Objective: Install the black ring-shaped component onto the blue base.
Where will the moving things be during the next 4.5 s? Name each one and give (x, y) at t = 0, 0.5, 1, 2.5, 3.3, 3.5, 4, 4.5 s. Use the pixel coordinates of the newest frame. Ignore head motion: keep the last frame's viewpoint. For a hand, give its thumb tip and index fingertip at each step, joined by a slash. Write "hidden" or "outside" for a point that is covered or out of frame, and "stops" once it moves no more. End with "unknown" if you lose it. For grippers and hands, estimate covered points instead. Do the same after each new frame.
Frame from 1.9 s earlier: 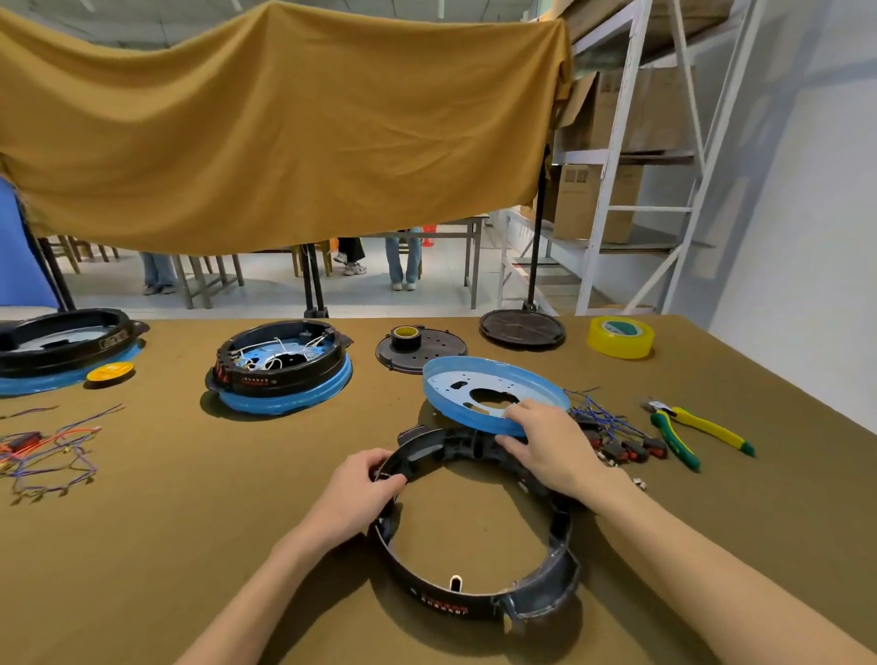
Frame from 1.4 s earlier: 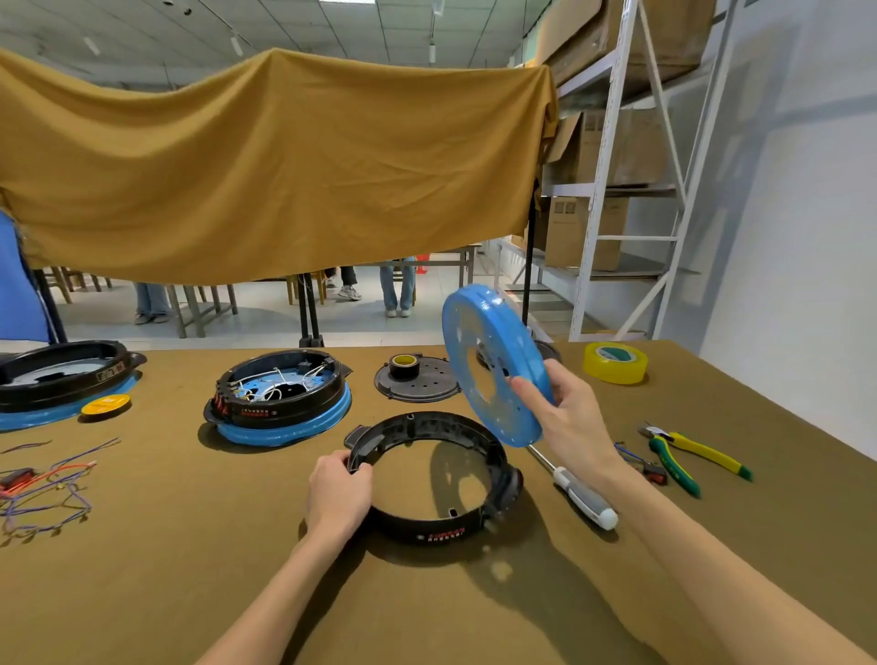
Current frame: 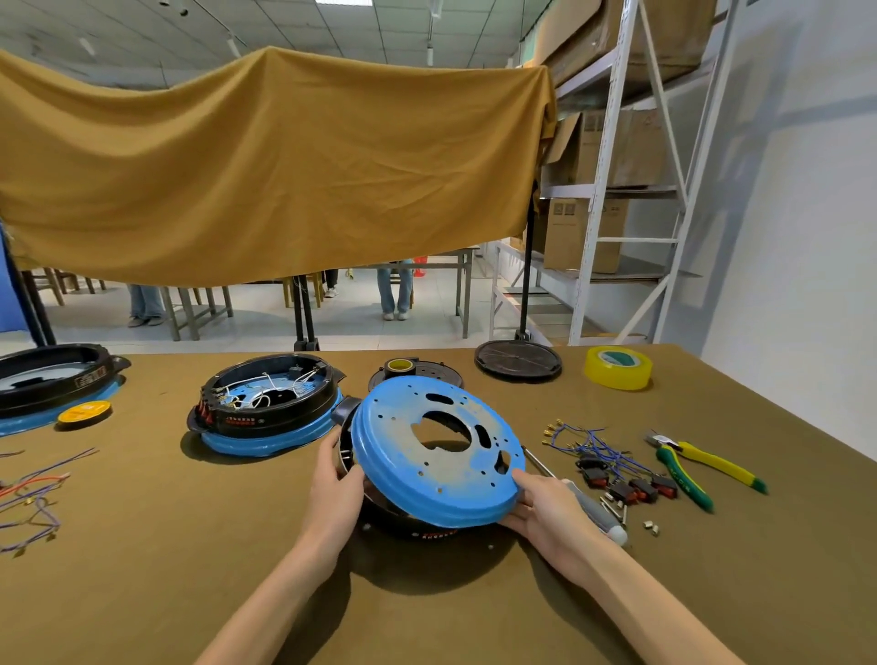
black plastic ring: (397, 494) (358, 380) (441, 437) (445, 483) (451, 483) (450, 483) (444, 493) (442, 499)
blue round base: (438, 450) (459, 455) (459, 509) (436, 515) stops
left hand: (369, 451)/(343, 423) (350, 381)/(328, 340) (465, 491)/(459, 405) (357, 457)/(351, 447) (368, 474)/(363, 444) (366, 477)/(364, 441) (380, 477)/(395, 501) (374, 465)/(378, 449)
right hand: (513, 472)/(493, 473) (532, 473)/(520, 464) (528, 476)/(507, 476) (535, 480)/(526, 460) (515, 453)/(522, 443) (517, 454)/(526, 443) (508, 480)/(509, 439) (508, 464)/(508, 440)

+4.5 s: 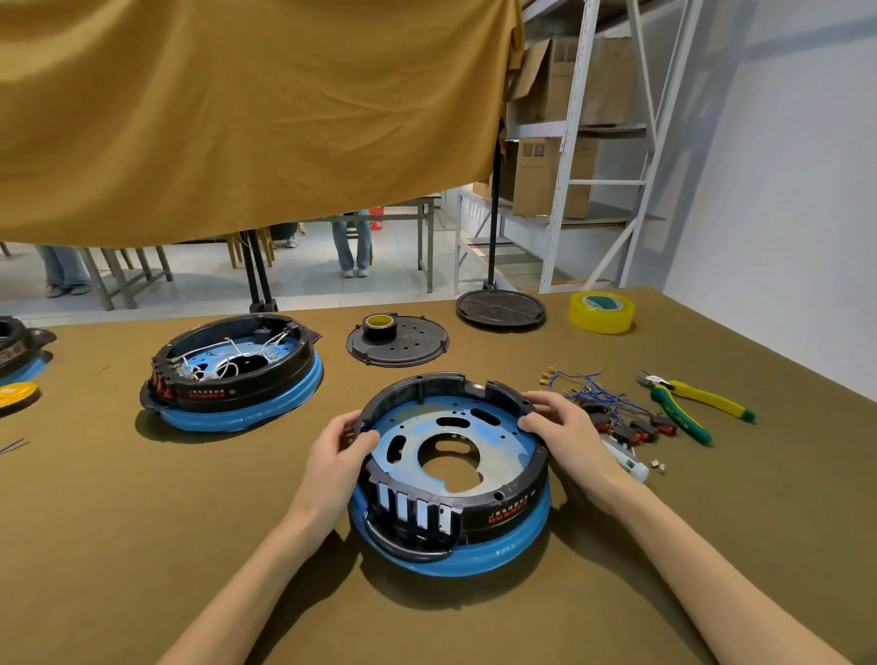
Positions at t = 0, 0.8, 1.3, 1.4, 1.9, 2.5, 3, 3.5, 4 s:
left hand: (373, 431)/(374, 412) (366, 419)/(374, 406) (352, 431)/(367, 418) (354, 435)/(366, 421) (366, 441)/(368, 431) (375, 450)/(372, 428) (408, 432)/(399, 407) (401, 409)/(405, 374) (389, 420)/(404, 378)
right hand: (517, 417)/(516, 392) (520, 404)/(517, 398) (488, 381)/(490, 397) (484, 380)/(486, 397) (496, 387)/(491, 404) (492, 387)/(491, 401) (511, 424)/(507, 417) (511, 407)/(540, 436) (503, 393)/(528, 426)

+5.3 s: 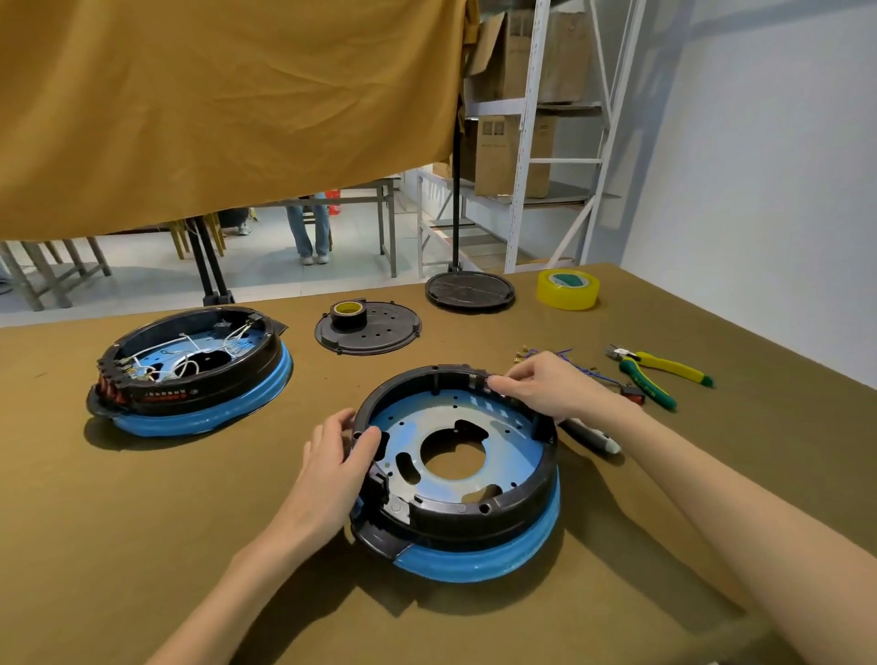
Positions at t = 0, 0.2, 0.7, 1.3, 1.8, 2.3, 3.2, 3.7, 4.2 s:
black plastic ring: (454, 457) (456, 456) (466, 463) (459, 443) (450, 439) (456, 450) (442, 448) (436, 470) (440, 465)
blue round base: (456, 470) (456, 470) (456, 470) (456, 470) (474, 459) (473, 466) (451, 456) (445, 481) (426, 482)
left hand: (373, 422)/(358, 404) (375, 418)/(385, 406) (383, 435)/(379, 422) (385, 401)/(399, 405) (512, 427)/(487, 446) (516, 429)/(490, 439) (479, 453)/(448, 478) (483, 460)/(486, 468) (494, 455)/(498, 441)
right hand: (487, 374)/(493, 389) (502, 379)/(494, 389) (493, 378)/(493, 390) (530, 385)/(526, 391) (537, 394)/(529, 397) (539, 393)/(527, 394) (506, 419)/(523, 441) (508, 408)/(510, 428) (502, 396)/(508, 426)

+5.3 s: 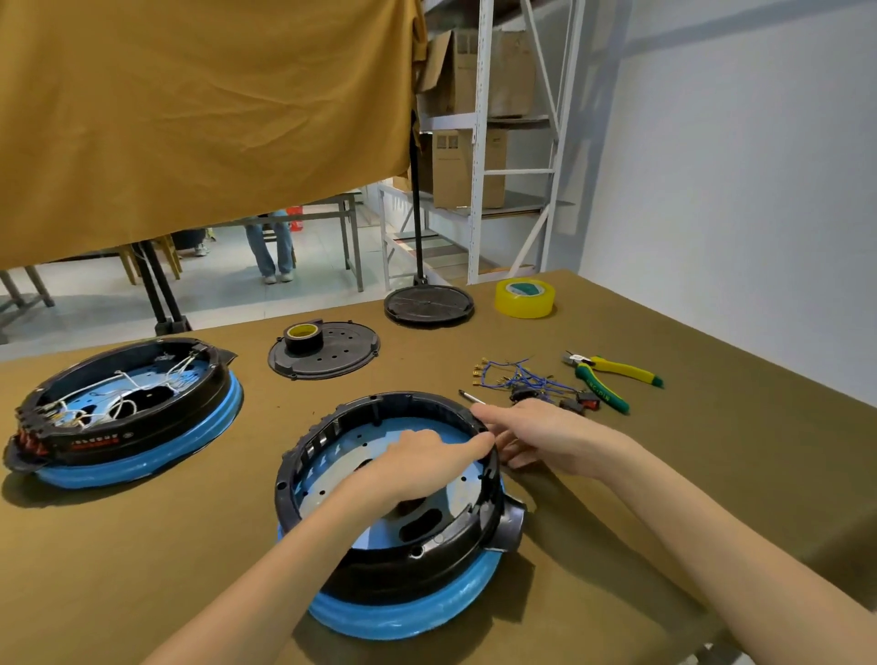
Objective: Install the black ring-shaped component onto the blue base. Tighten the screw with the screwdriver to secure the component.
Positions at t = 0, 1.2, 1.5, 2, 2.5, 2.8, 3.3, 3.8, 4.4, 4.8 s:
black plastic ring: (391, 494) (380, 474) (379, 475) (378, 475) (384, 479) (386, 480) stops
blue round base: (391, 516) (379, 495) (378, 495) (377, 496) (383, 503) stops
gray and white screwdriver: (473, 399) (516, 415) (522, 446) stops
small metal screw: hidden hidden hidden (543, 420) (517, 404) (484, 413) (476, 425) stops
left hand: (497, 431)/(445, 473) (472, 419)/(418, 455) (471, 420)/(418, 458) (462, 424)/(423, 459) (482, 434)/(424, 459) (488, 433)/(426, 464) (446, 419)/(441, 455) (439, 422)/(440, 452) (440, 423)/(435, 451) (438, 424)/(434, 444)
right hand: (471, 404)/(480, 438) (506, 427)/(535, 439) (555, 415)/(549, 412) (549, 411)/(533, 409) (514, 404)/(516, 407) (488, 418)/(474, 405) (481, 427)/(475, 422) stops

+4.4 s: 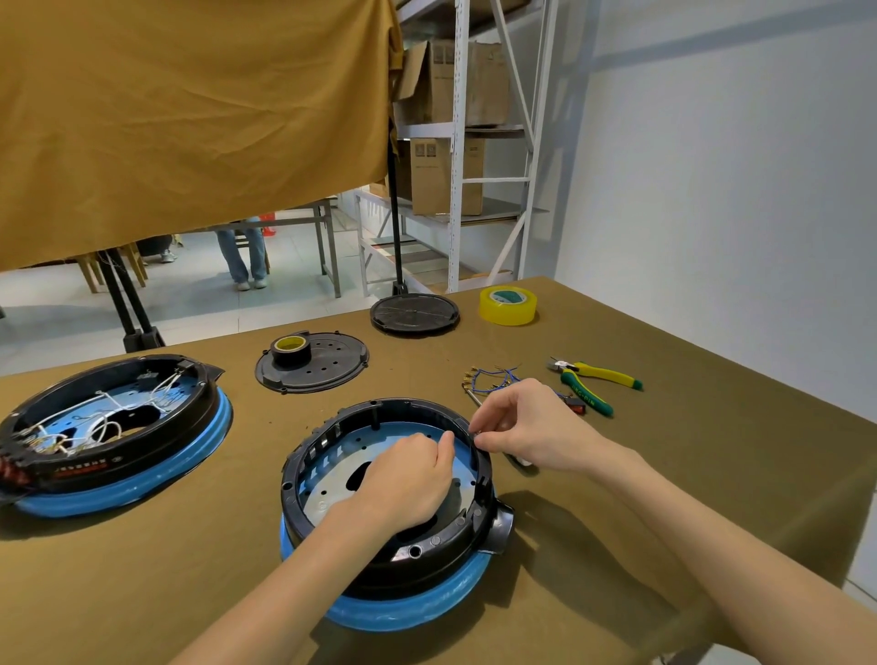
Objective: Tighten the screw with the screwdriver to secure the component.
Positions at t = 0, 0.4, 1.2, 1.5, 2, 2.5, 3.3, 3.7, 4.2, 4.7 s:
black plastic ring: (389, 495) (391, 495) (390, 495) (389, 495) (389, 495) (389, 493) (390, 467) (370, 444) (351, 438) (371, 336)
blue round base: (388, 516) (388, 517) (387, 517) (388, 517) (387, 516) (386, 514) (389, 493) (368, 480) (365, 469) (396, 423)
left hand: (437, 434)/(433, 462) (435, 434)/(431, 455) (434, 435)/(433, 451) (437, 433)/(434, 455) (452, 433)/(428, 467) (514, 483)/(476, 415) (530, 499)/(485, 414) (470, 480)/(471, 395) (442, 475)/(427, 391) (390, 350)/(379, 310)
right hand: (474, 437)/(469, 434) (475, 435)/(469, 433) (480, 434)/(470, 433) (476, 433)/(467, 431) (474, 433)/(476, 430) (479, 427)/(484, 455) (466, 424)/(480, 457) (461, 420)/(472, 447) (463, 409)/(454, 441) (440, 359)/(452, 341)

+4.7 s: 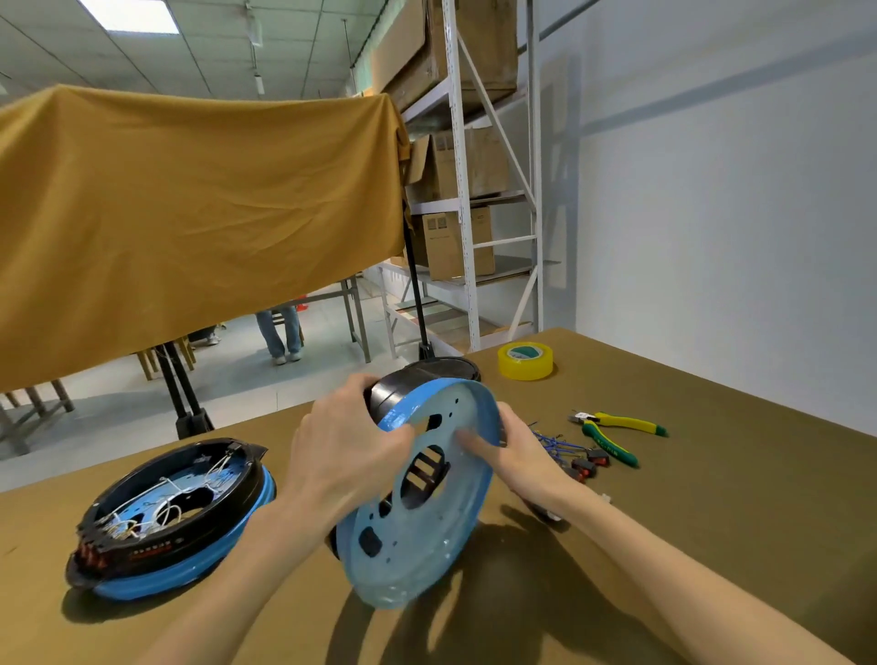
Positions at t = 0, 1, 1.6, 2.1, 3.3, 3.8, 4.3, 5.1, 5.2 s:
black plastic ring: (391, 411) (344, 536) (341, 565) (337, 595) (365, 613) (373, 618) stops
blue round base: (418, 490) (466, 528) (464, 539) (440, 543) (476, 559) (479, 565) (484, 565) stops
small metal screw: hidden hidden hidden (561, 483) (511, 429) (402, 501) (388, 522) (391, 529) (395, 520)
left hand: (406, 425)/(395, 389) (388, 490)/(401, 474) (390, 473)/(397, 492) (376, 511)/(376, 525) (397, 516)/(395, 541) (391, 497)/(387, 565) (374, 496)/(365, 554) (380, 506)/(367, 558) (380, 506)/(366, 560)
right hand: (454, 426)/(466, 406) (490, 439)/(488, 430) (477, 447)/(483, 442) (568, 477)/(557, 488) (512, 430)/(508, 428) (409, 487)/(408, 481) (394, 505)/(386, 508) (394, 509)/(390, 515) (400, 500)/(395, 504)

